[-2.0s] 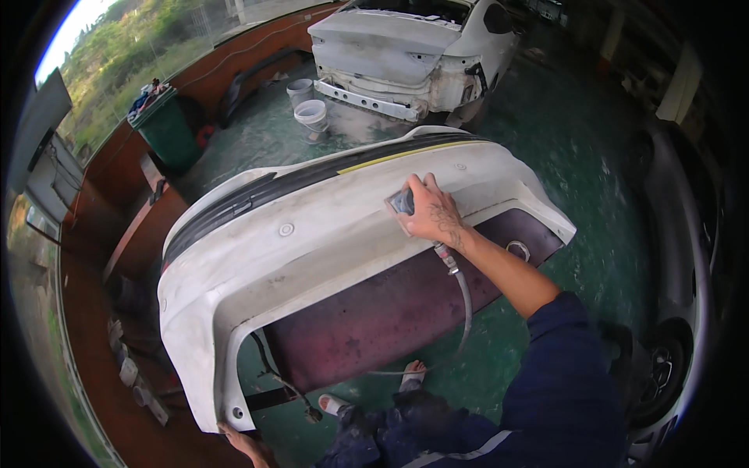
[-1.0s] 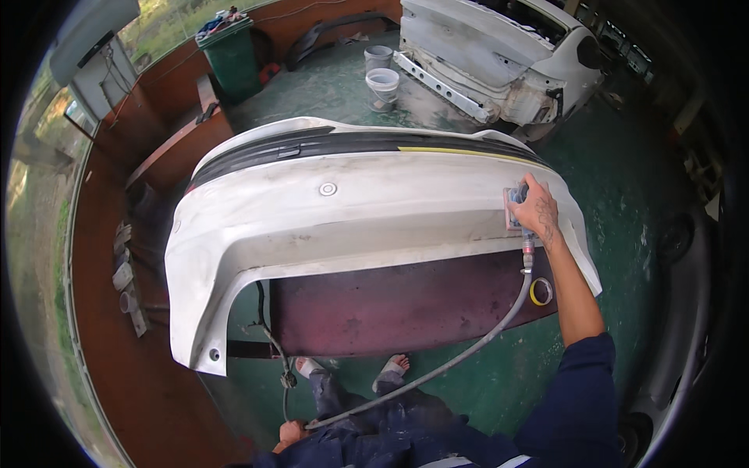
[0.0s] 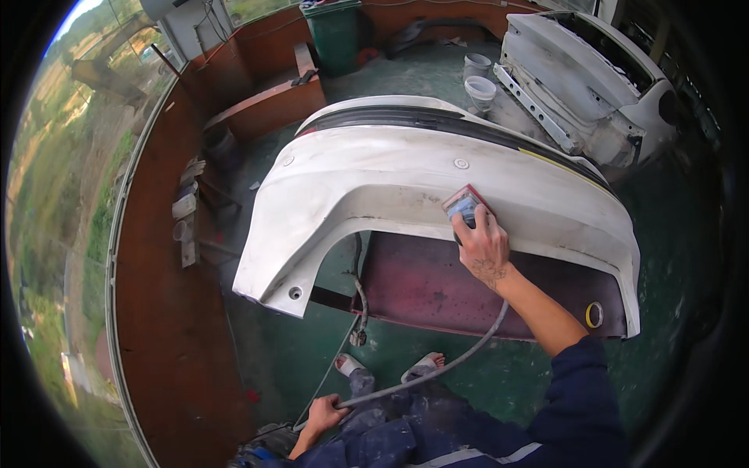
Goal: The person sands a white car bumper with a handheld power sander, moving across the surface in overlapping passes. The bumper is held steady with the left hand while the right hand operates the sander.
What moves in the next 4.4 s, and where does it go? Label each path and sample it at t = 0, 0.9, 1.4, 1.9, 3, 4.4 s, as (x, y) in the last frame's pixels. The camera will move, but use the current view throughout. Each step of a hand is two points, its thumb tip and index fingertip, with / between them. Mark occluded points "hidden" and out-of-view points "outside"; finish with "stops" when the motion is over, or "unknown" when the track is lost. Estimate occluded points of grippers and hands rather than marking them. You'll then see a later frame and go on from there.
blue-grey pneumatic sander: (467, 207) (423, 213) (392, 193) (478, 209) (500, 208) (329, 221)
grey air hose: (442, 370) (466, 368) (460, 364) (454, 385) (419, 373) (289, 393)
left hand: (354, 409)/(340, 410) (383, 397)/(371, 393) (379, 389)/(365, 385) (390, 393)/(377, 386) (319, 385)/(299, 378) (209, 351)/(198, 362)
right hand: (469, 231)/(458, 215) (419, 234)/(411, 228) (387, 214)/(381, 211) (477, 232)/(465, 220) (486, 214)/(509, 206) (323, 238)/(341, 214)

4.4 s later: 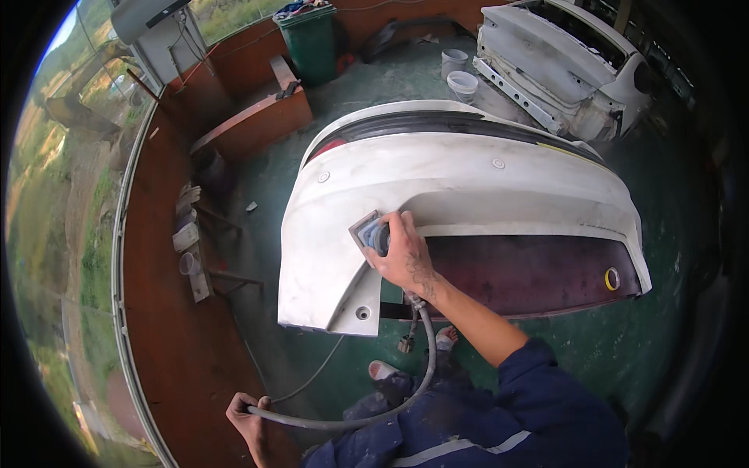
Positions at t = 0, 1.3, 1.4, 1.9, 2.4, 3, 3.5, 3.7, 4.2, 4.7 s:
blue-grey pneumatic sander: (372, 234) (381, 240) (377, 246) (350, 298) (351, 301) (365, 289) (368, 284) (364, 304) (379, 289) (379, 272)
grey air hose: (389, 414) (283, 422) (283, 426) (284, 451) (274, 429) (442, 422) (449, 425) (466, 420) (464, 417) (448, 413)
left hand: (265, 396)/(254, 410) (163, 408)/(180, 423) (165, 411)/(182, 425) (169, 427)/(187, 437) (194, 425)/(209, 437) (309, 403)/(305, 422) (335, 417)/(325, 432) (345, 415)/(332, 430) (347, 412)/(333, 425) (351, 406)/(337, 419)
right hand: (369, 252)/(384, 225) (388, 229)/(402, 239) (385, 235)/(395, 246) (358, 288)/(369, 294) (359, 289)/(371, 297) (367, 304)/(375, 275) (371, 300)/(378, 269) (370, 318)/(372, 287) (386, 305)/(385, 274) (389, 285)/(386, 255)

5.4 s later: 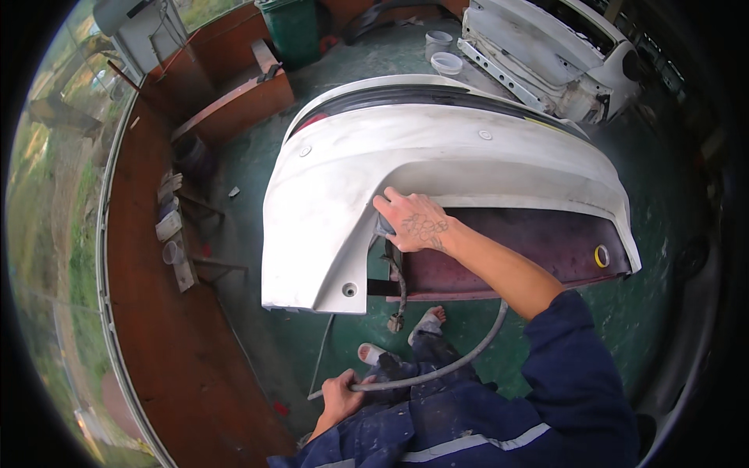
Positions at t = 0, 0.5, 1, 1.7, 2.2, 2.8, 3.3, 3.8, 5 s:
blue-grey pneumatic sander: (385, 222) (434, 208) (434, 212) (528, 210) (512, 202) (584, 219) (566, 210) (596, 224) (595, 217)
grey air hose: (451, 369) (490, 350) (491, 352) (496, 359) (469, 359) (544, 336) (535, 341) (564, 310) (530, 206)
left hand: (375, 380)/(358, 387) (423, 382)/(411, 371) (427, 378)/(413, 372) (391, 363)/(373, 356) (364, 352)/(340, 344) (474, 341)/(456, 338) (478, 301)/(456, 296) (518, 297)/(506, 293) (489, 243)/(481, 258)
right hand: (394, 236)/(388, 208) (443, 219)/(430, 196) (446, 224)/(437, 201) (523, 205)/(539, 190) (507, 208)/(526, 192) (580, 215)/(593, 208) (563, 218)/(574, 206) (597, 221)/(603, 214) (609, 211)/(601, 216)

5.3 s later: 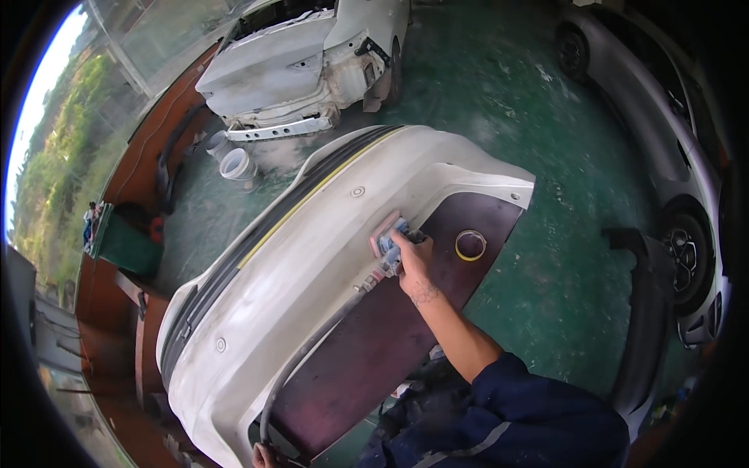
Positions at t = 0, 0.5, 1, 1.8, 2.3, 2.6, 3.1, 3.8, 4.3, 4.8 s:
blue-grey pneumatic sander: (392, 239) (370, 265) (391, 238) (393, 222) (345, 281) (368, 263) (437, 194) (409, 198) (393, 225) (434, 187)
grey air hose: (298, 357) (294, 382) (313, 365) (318, 353) (274, 403) (289, 391) (381, 313) (351, 330) (330, 351) (368, 293)
left hand: (252, 448)/(266, 451) (268, 441)/(276, 448) (294, 427)/(311, 443) (305, 416)/(328, 430) (282, 461)/(289, 460) (284, 447)/(302, 448) (346, 380)/(367, 393) (319, 389)/(338, 403) (309, 404)/(327, 417) (340, 353)/(352, 359)
right hand: (392, 229)/(408, 236) (365, 263)/(386, 263) (384, 242)/(406, 240) (390, 227)/(409, 216) (335, 296)/(364, 271) (364, 272)/(386, 259) (436, 186)/(446, 188) (403, 200)/(428, 187) (386, 227)/(414, 212) (430, 182)/(453, 186)

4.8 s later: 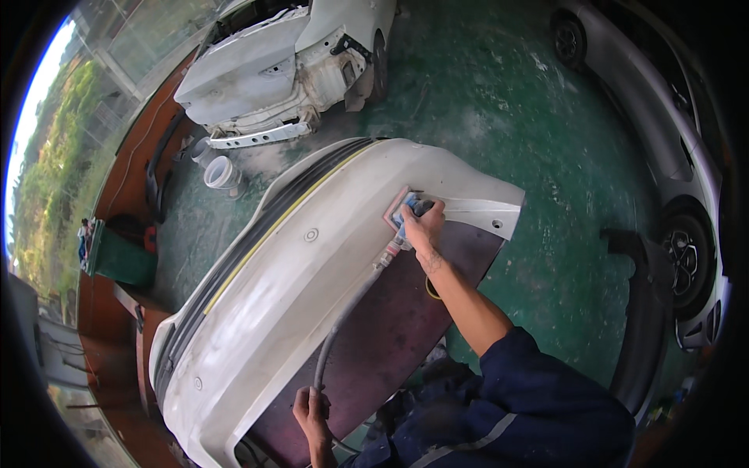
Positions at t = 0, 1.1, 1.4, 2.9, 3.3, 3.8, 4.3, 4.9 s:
blue-grey pneumatic sander: (406, 211) (419, 191) (440, 190) (426, 192) (427, 193) (447, 190) (447, 194) (441, 195)
grey air hose: (335, 329) (395, 323) (414, 329) (412, 325) (412, 319) (449, 312) (524, 282) (526, 281)
left hand: (307, 390)/(321, 393) (373, 380)/(376, 381) (384, 388)/(389, 397) (391, 380)/(395, 389) (392, 375)/(395, 385) (413, 368)/(414, 377) (503, 331)/(489, 337) (502, 329)/(490, 338)
right hand: (401, 206)/(429, 207) (413, 199)/(433, 178) (434, 196)/(452, 175) (422, 206)/(438, 182) (421, 206)/(437, 184) (441, 207)/(447, 180) (466, 213)/(447, 190) (459, 215)/(434, 204)

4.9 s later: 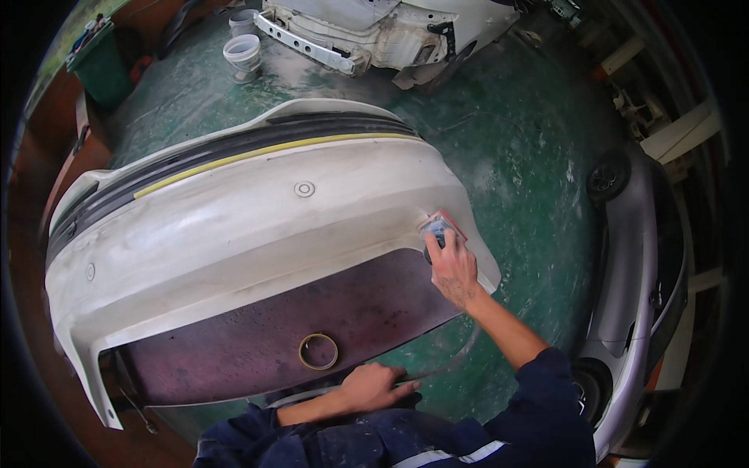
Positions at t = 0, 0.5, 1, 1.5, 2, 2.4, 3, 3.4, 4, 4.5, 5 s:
blue-grey pneumatic sander: (440, 232) (432, 229) (431, 228) (439, 202) (447, 214) (446, 228) (445, 220) (419, 188) (349, 176) (450, 185) (444, 183)
grey air hose: (459, 356) (456, 358) (458, 358) (419, 353) (408, 352) (373, 347) (374, 348) (363, 352) (363, 352) (401, 325) (394, 327)
left hand: (417, 387)/(398, 384) (417, 386)/(395, 387) (415, 386)/(397, 386) (360, 380)/(351, 382) (342, 378)/(331, 380) (331, 376)/(319, 380) (333, 372)/(323, 375) (248, 318)/(260, 309) (264, 323)/(274, 310) (307, 381)/(292, 384) (306, 382)/(291, 383)
right hand: (441, 260)/(430, 236) (439, 256)/(428, 233) (435, 251)/(436, 223) (435, 208)/(455, 188) (442, 214)/(465, 200) (433, 232)/(461, 223) (433, 223)/(459, 213) (412, 182)/(434, 164) (345, 180)/(358, 151) (446, 178)/(455, 169) (437, 170)/(451, 163)

